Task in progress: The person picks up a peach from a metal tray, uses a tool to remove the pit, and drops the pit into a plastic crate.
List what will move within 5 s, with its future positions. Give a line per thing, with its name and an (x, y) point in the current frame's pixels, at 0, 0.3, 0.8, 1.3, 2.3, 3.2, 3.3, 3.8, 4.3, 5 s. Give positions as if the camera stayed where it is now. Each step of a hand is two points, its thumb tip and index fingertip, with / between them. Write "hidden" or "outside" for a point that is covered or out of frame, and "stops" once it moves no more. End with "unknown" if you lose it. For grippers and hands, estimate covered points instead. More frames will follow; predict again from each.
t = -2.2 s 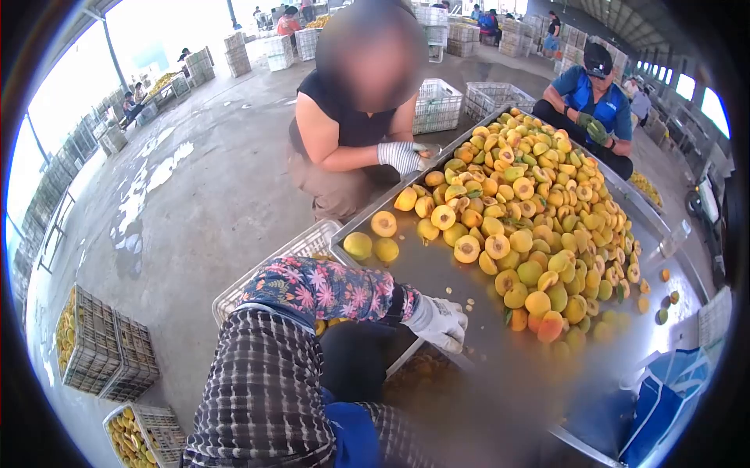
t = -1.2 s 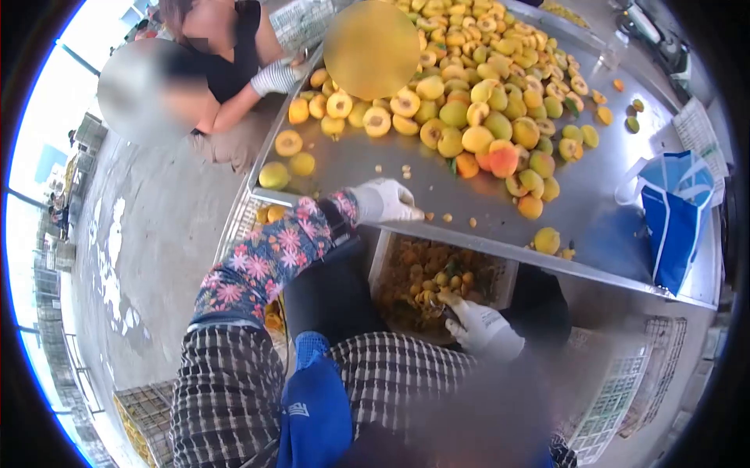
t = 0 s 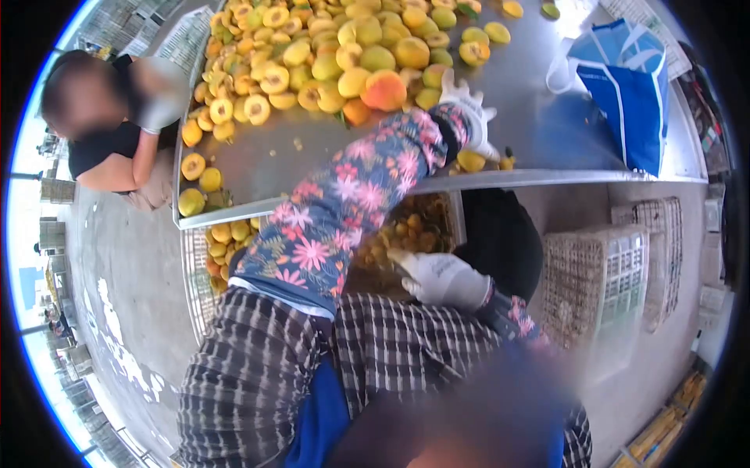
metal pitting tool: (398, 268) (400, 270) (398, 270) hidden hidden (320, 201) (313, 194) (339, 225) (350, 198) (356, 213)
yellow peach half: hidden hidden hidden hidden hidden (288, 169) (288, 179) (312, 203) (327, 190) (326, 202)
red-blushed peach half: (384, 91) (359, 97) (294, 130) (247, 160) stops
yellow peach half: (471, 159) (410, 165) (374, 165) stops
left hand: (494, 157)/(490, 110) (420, 144)/(419, 116) (475, 57)/(472, 35) (513, 60)/(506, 39) (368, 53)/(358, 30) (224, 149)/(286, 119) (234, 159)/(289, 133) (262, 171)/(322, 167) (284, 163)/(337, 152) (285, 160)/(334, 160)
right hand: (407, 279)/(397, 259) (408, 284)/(396, 257) (414, 279)/(399, 250) (437, 270)/(427, 247) (409, 284)/(397, 258) (329, 229)/(331, 196) (325, 227)/(326, 196) (343, 242)/(345, 212) (353, 227)/(361, 208) (362, 236)/(371, 215)

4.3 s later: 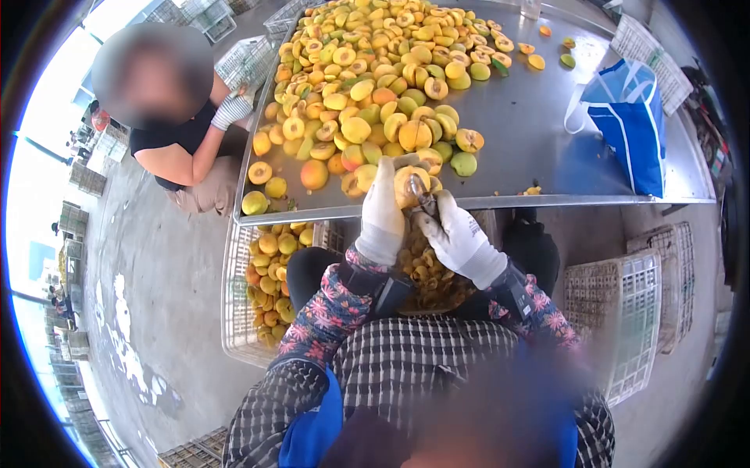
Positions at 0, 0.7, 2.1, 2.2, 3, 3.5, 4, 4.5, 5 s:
metal pitting tool: (423, 197) (428, 208) (402, 273) (397, 268) hidden hidden hidden hidden hidden
yellow peach half: (410, 186) (408, 194) (389, 250) (391, 244) (367, 242) hidden hidden hidden hidden
left hand: (382, 159)/(418, 160) (382, 159)/(417, 164) (374, 218)/(392, 225) (378, 206)/(396, 218) (362, 217)/(379, 225) (300, 216)/(289, 194) (334, 188)/(333, 173) stops
right hand: (424, 219)/(431, 206) (432, 226)/(439, 210) (402, 290)/(395, 295) (398, 277)/(391, 273) (435, 269)/(436, 252) (426, 276)/(424, 254) (427, 271)/(431, 252) stops

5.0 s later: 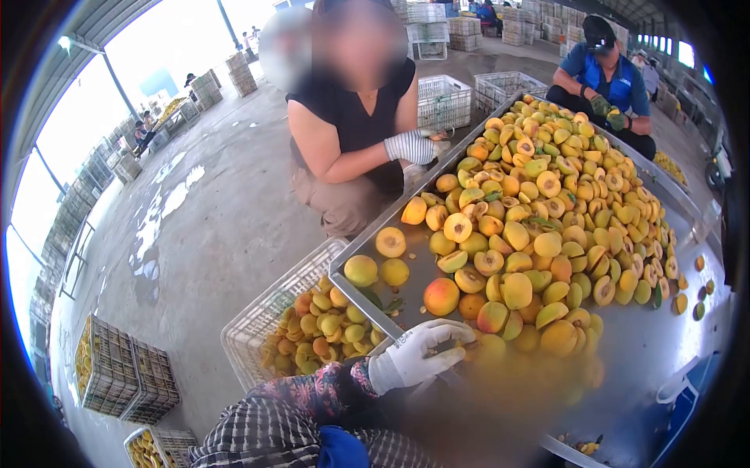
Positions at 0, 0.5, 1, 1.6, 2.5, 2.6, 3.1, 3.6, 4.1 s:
metal pitting tool: hidden hidden hidden hidden hidden (694, 283) (559, 369) (541, 377) (535, 353)

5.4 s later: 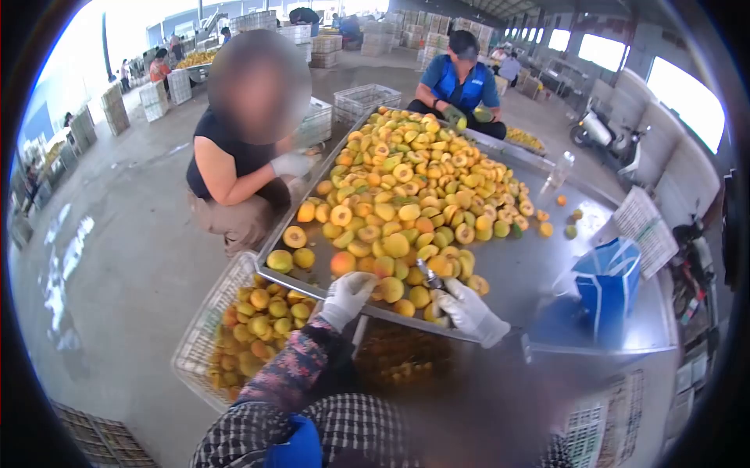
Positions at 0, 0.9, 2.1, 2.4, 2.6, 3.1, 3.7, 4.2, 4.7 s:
metal pitting tool: (429, 275) (400, 369) (417, 327) (407, 322) (399, 329) hidden hidden hidden hidden
yellow peach half: (376, 289) (383, 284) (388, 295) (390, 302) (387, 305) hidden hidden hidden hidden
left hand: (372, 283)/(372, 279) (397, 285)/(396, 266) (380, 284)/(396, 275) (382, 289)/(395, 280) (376, 287)/(392, 283) (406, 299)/(419, 293) (403, 329)/(411, 294) (410, 319)/(422, 312) (419, 324)/(427, 313)
right hand: (437, 296)/(436, 298) (405, 376)/(399, 376) (414, 346)/(418, 333) (404, 338)/(412, 327) (394, 341)/(403, 326) (417, 341)/(425, 325) (417, 328)/(427, 318) (418, 335)/(425, 323) (419, 334)/(426, 329)

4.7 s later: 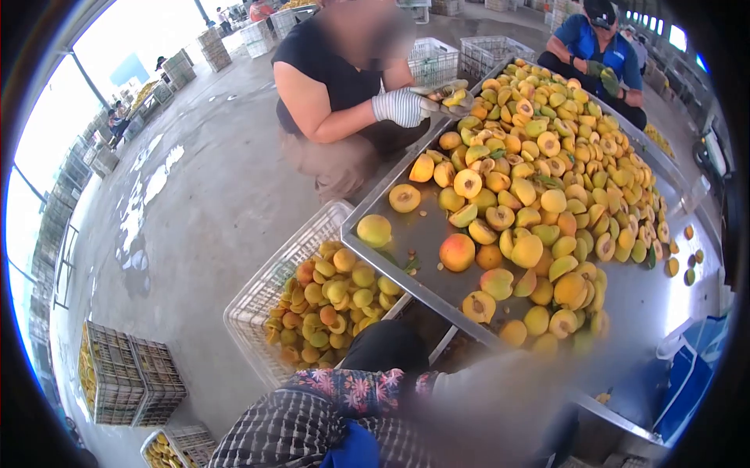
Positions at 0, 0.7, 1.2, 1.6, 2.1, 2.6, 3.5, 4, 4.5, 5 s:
metal pitting tool: hidden (525, 384) (521, 388) (506, 397) (500, 395) (507, 408) (498, 421) (529, 397) (508, 382) (514, 383)
yellow peach half: hidden (507, 362) (511, 369) (512, 376) (512, 379) (517, 384) hidden hidden hidden hidden
yellow peach half: (478, 307) (478, 307) (478, 307) (478, 307) (478, 307) (478, 307) (485, 310) (507, 330) (514, 366) (514, 370)
left hand: (530, 381)/(545, 365) (511, 334)/(522, 352) (510, 332)/(526, 340) (515, 337)/(524, 349) (529, 352)/(528, 362) (536, 354)/(536, 365) (490, 315)/(472, 289) (506, 297)/(521, 296) (513, 318)/(530, 334) (522, 322)/(535, 348)
right hand: (521, 383)/(530, 375) (503, 385)/(520, 363) (507, 408)/(524, 392) (495, 411)/(508, 404) (486, 412)/(494, 397) (512, 411)/(489, 423) (496, 438)/(507, 412) (521, 417)/(540, 393) (498, 399)/(521, 379) (505, 402)/(521, 379)

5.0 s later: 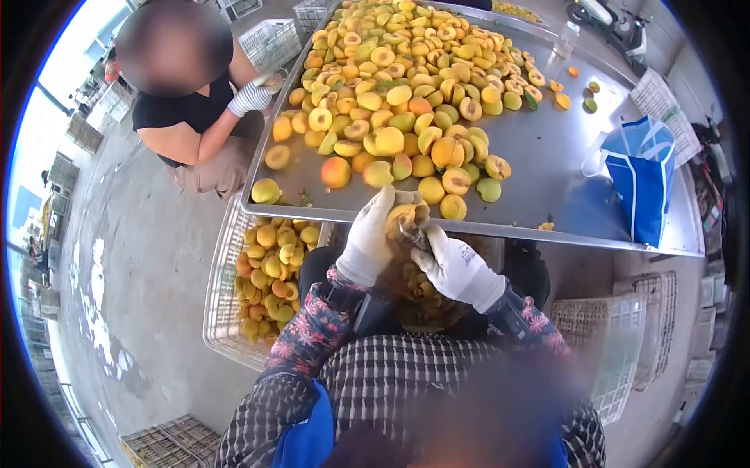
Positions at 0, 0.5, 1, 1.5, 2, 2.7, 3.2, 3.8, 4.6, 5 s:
metal pitting tool: (416, 234) (415, 246) (435, 256) (457, 300) (454, 285) (420, 232) (429, 230) (430, 244) stops
yellow peach half: (401, 220) (409, 222) (425, 232) hidden hidden hidden hidden hidden hidden hidden
orange-yellow peach half: (419, 207) (419, 207) (419, 207) (419, 207) (416, 209) (409, 213) (409, 213) (414, 225) stops
left hand: (383, 182)/(412, 198) (396, 188)/(415, 207) (420, 193)/(435, 208) (362, 209)/(348, 209) (435, 201)/(420, 184) (374, 175)/(416, 191) (390, 190)/(419, 194) (399, 196)/(424, 210) (406, 196)/(423, 210) (394, 192)/(416, 203)
right hand: (419, 253)/(422, 228) (411, 264)/(409, 249) (439, 260)/(427, 276) (461, 316)/(458, 298) (458, 299)/(458, 271) (420, 250)/(429, 232) (431, 255)/(436, 230) (429, 258)/(435, 223) (432, 265)/(437, 227) (433, 258)/(438, 231)

